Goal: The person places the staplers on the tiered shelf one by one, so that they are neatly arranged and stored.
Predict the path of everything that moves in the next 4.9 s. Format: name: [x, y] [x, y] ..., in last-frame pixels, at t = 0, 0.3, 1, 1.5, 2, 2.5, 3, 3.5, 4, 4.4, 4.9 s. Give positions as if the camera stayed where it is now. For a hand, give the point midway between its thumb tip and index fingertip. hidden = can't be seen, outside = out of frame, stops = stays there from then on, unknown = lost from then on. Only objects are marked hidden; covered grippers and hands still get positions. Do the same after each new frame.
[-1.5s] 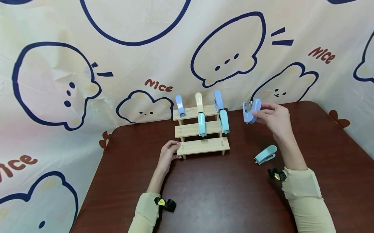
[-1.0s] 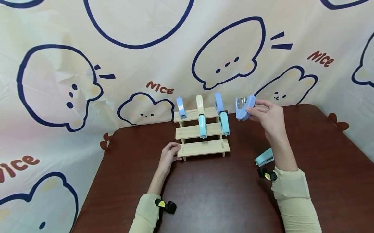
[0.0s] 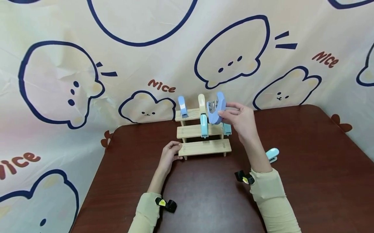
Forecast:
periwinkle blue stapler: [216, 109] [207, 113] [190, 122] [188, 125] [190, 127] [188, 127] stops
right hand: [217, 107] [208, 109] [187, 118] [185, 123] [185, 126] [184, 126] [181, 128] [184, 123] [225, 110] [244, 113] [258, 122]

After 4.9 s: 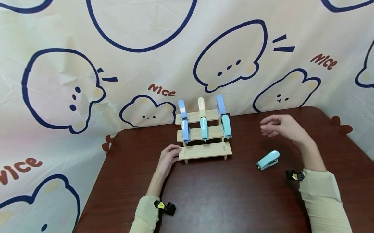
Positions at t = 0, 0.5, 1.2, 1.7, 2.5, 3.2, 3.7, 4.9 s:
turquoise stapler: [268, 160] [268, 160] [261, 156] [255, 149] [251, 141] [248, 139] [245, 138] [234, 151]
right hand: [257, 125] [266, 145] [250, 149] [248, 145] [246, 138] [245, 134] [243, 133] [230, 147]

